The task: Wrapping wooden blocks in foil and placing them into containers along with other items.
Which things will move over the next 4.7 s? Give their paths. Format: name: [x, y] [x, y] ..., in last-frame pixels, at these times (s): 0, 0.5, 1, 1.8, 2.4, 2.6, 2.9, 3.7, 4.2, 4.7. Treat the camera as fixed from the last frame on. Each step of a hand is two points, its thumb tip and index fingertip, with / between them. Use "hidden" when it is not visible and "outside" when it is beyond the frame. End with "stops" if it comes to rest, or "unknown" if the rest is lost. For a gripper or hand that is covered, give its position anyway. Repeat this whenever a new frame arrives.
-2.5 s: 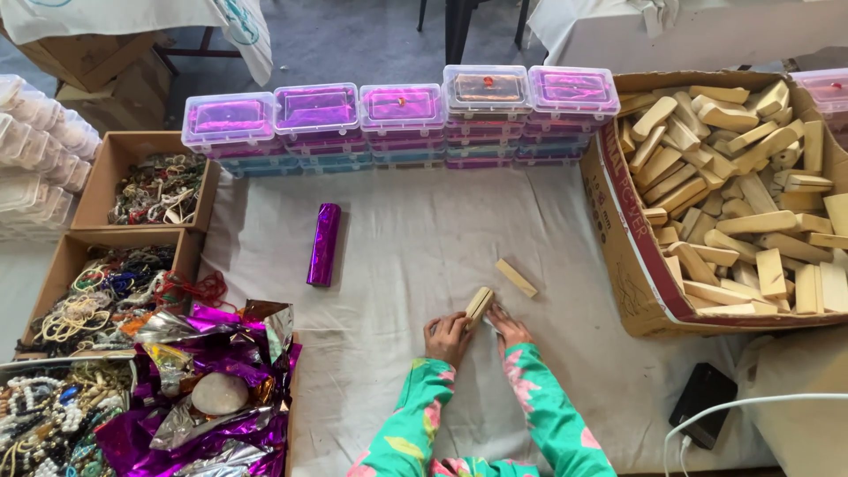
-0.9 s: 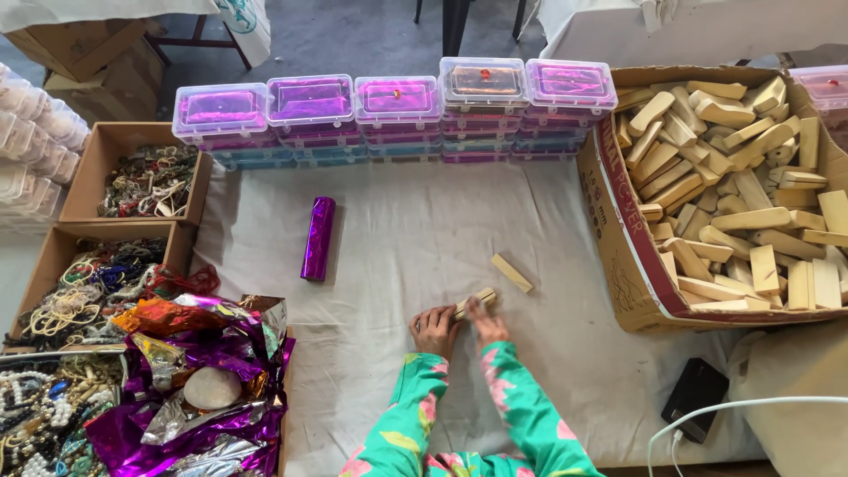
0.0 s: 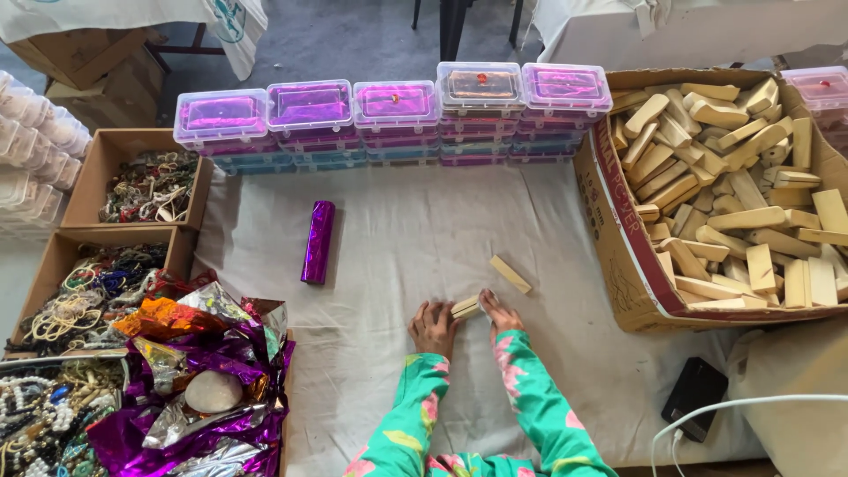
right hand: [497, 320]/[481, 293] [493, 323]/[476, 297] [489, 316]/[474, 290] [491, 317]/[471, 292] [490, 318]/[475, 289] [478, 336]/[459, 308] [492, 317]/[476, 290] [489, 318]/[469, 294] [494, 315]/[480, 286] [501, 319]/[486, 291]

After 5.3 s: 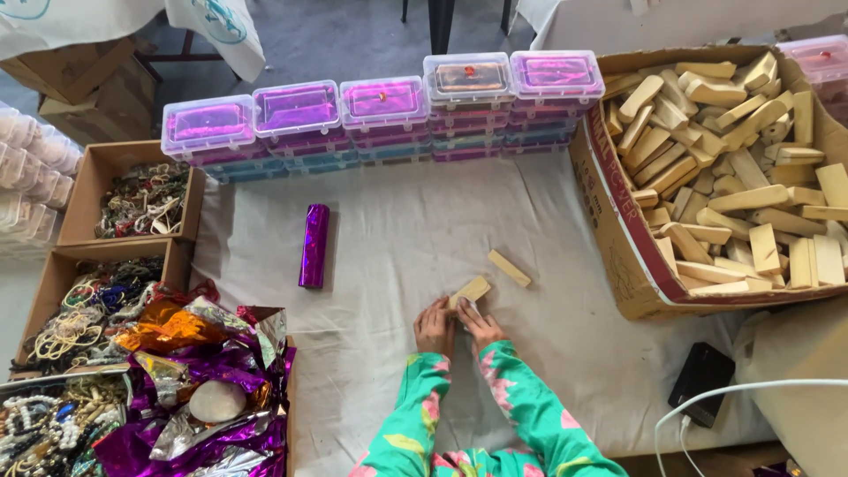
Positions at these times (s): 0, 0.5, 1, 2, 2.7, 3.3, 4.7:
right hand: [477, 331]/[458, 302] [483, 331]/[462, 305] [476, 327]/[453, 306] [495, 303]/[475, 279] [478, 324]/[453, 300] [473, 323]/[455, 301] [489, 327]/[465, 302]

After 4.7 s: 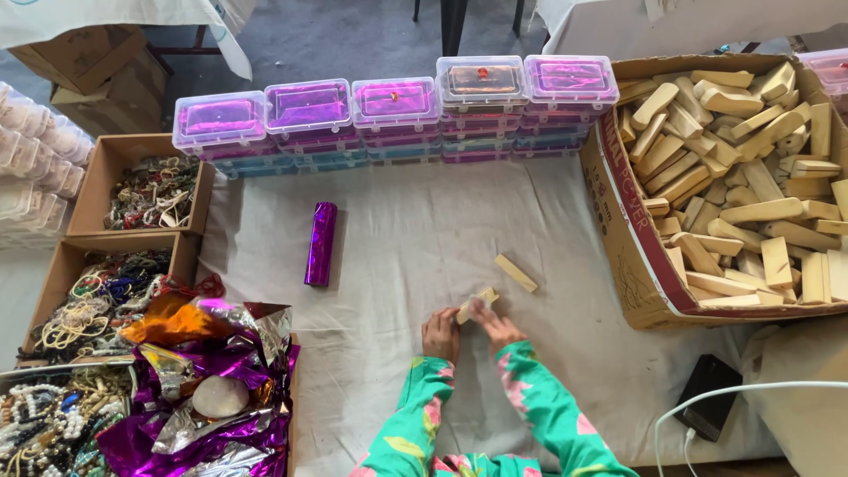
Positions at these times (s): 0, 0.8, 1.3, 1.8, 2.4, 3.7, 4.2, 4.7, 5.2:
pale wooden block: [476, 305] [478, 300] [471, 306] [471, 301] [474, 300] [463, 299] [457, 286] [448, 285] [430, 291]
pale wooden block: [515, 273] [515, 273] [515, 273] [515, 273] [515, 273] [514, 269] [499, 296] [498, 302] [493, 297]
small white cloth: [473, 306] [471, 305] [484, 294] [474, 293] hidden [520, 262] [520, 296] [517, 297] [492, 300]
left hand: [455, 322]/[456, 308] [463, 322]/[458, 305] [462, 322]/[460, 306] [456, 317]/[451, 301] [455, 321]/[449, 301] [453, 312]/[439, 300] [464, 315]/[447, 290] [457, 314]/[459, 296] [476, 328]/[476, 301]
right hand: [493, 330]/[469, 304] [485, 331]/[467, 303] [494, 316]/[478, 290] [483, 317]/[468, 292] [477, 325]/[464, 304] [515, 278]/[522, 255] [509, 305]/[507, 289] [506, 303]/[498, 291] [496, 319]/[485, 296]

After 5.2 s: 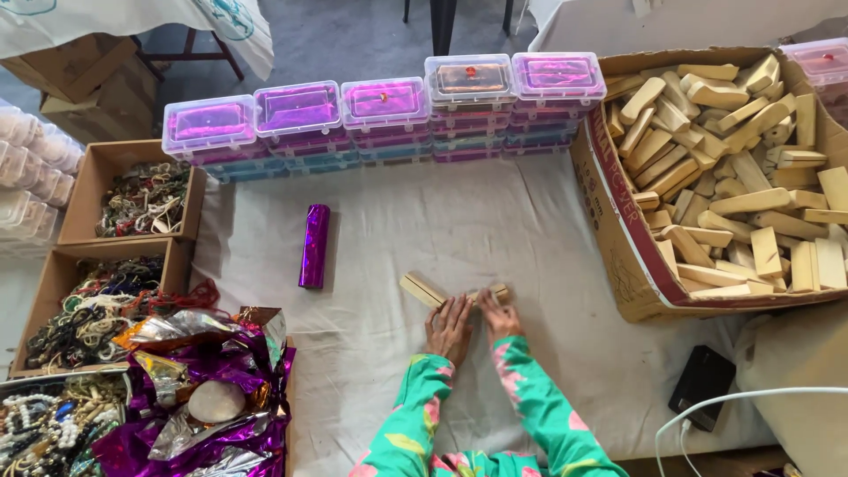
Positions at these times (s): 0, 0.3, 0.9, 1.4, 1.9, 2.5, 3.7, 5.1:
pale wooden block: [424, 291] [424, 291] [424, 291] [425, 290] [463, 290] [469, 298] [461, 290] [461, 301]
pale wooden block: [486, 295] [479, 296] [484, 292] [487, 294] [475, 293] [481, 299] [460, 283] [461, 293]
small white cloth: [485, 298] [495, 291] [543, 280] [551, 280] stops
left hand: [469, 327]/[469, 299] [465, 324]/[462, 299] [467, 320]/[463, 312] [443, 291]/[422, 272] [463, 297]/[454, 279] [476, 308]/[460, 282] [448, 306]/[451, 274] [442, 312]/[435, 284]
right hand: [489, 317]/[478, 294] [499, 309]/[486, 290] [520, 291]/[528, 271] [480, 307]/[498, 281] [477, 302]/[478, 286] [483, 299]/[486, 282] [476, 304]/[480, 268] [477, 312]/[472, 274]

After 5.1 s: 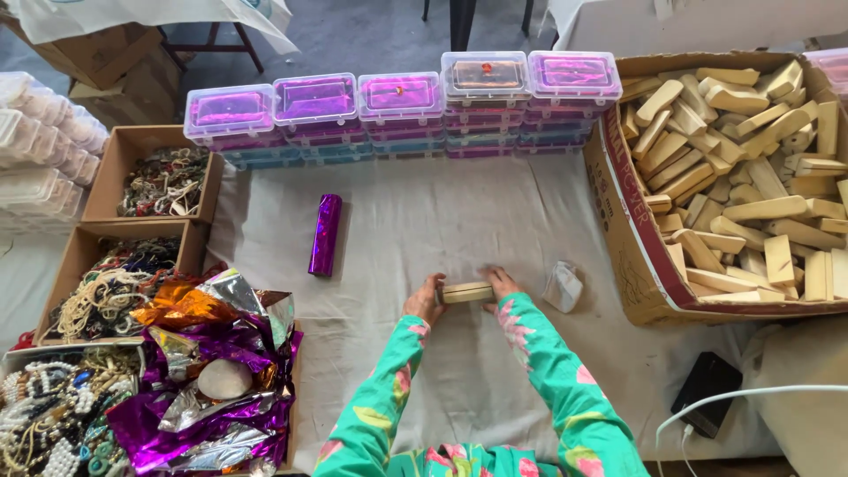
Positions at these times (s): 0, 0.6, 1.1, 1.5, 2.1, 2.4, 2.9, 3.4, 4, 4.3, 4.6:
round pale stone: [225, 379] [225, 379] [225, 379] [225, 379] [222, 367] [201, 369] [175, 360] [184, 355] [238, 358] [227, 364] [220, 362]
purple and silver foil sheet: hidden hidden hidden hidden hidden [232, 323] [238, 315] [252, 311] [306, 270] [341, 273] [380, 289]
left hand: [447, 306]/[441, 277] [452, 361]/[435, 321] [407, 394]/[400, 386] [250, 398]/[237, 394] [259, 371]/[199, 350] [235, 368]/[175, 361] [220, 356]/[149, 354] [232, 352]/[162, 354] [275, 358]/[209, 358] [264, 357]/[215, 351] [328, 315]/[316, 301]
right hand: [482, 307]/[478, 269] [497, 335]/[515, 297] [492, 329]/[505, 297] [452, 320]/[452, 310] [258, 352]/[248, 347] [259, 339]/[259, 333] [264, 342]/[266, 335] [284, 319]/[283, 319] [344, 270]/[331, 274] [376, 280]/[364, 281] [424, 297]/[415, 294]

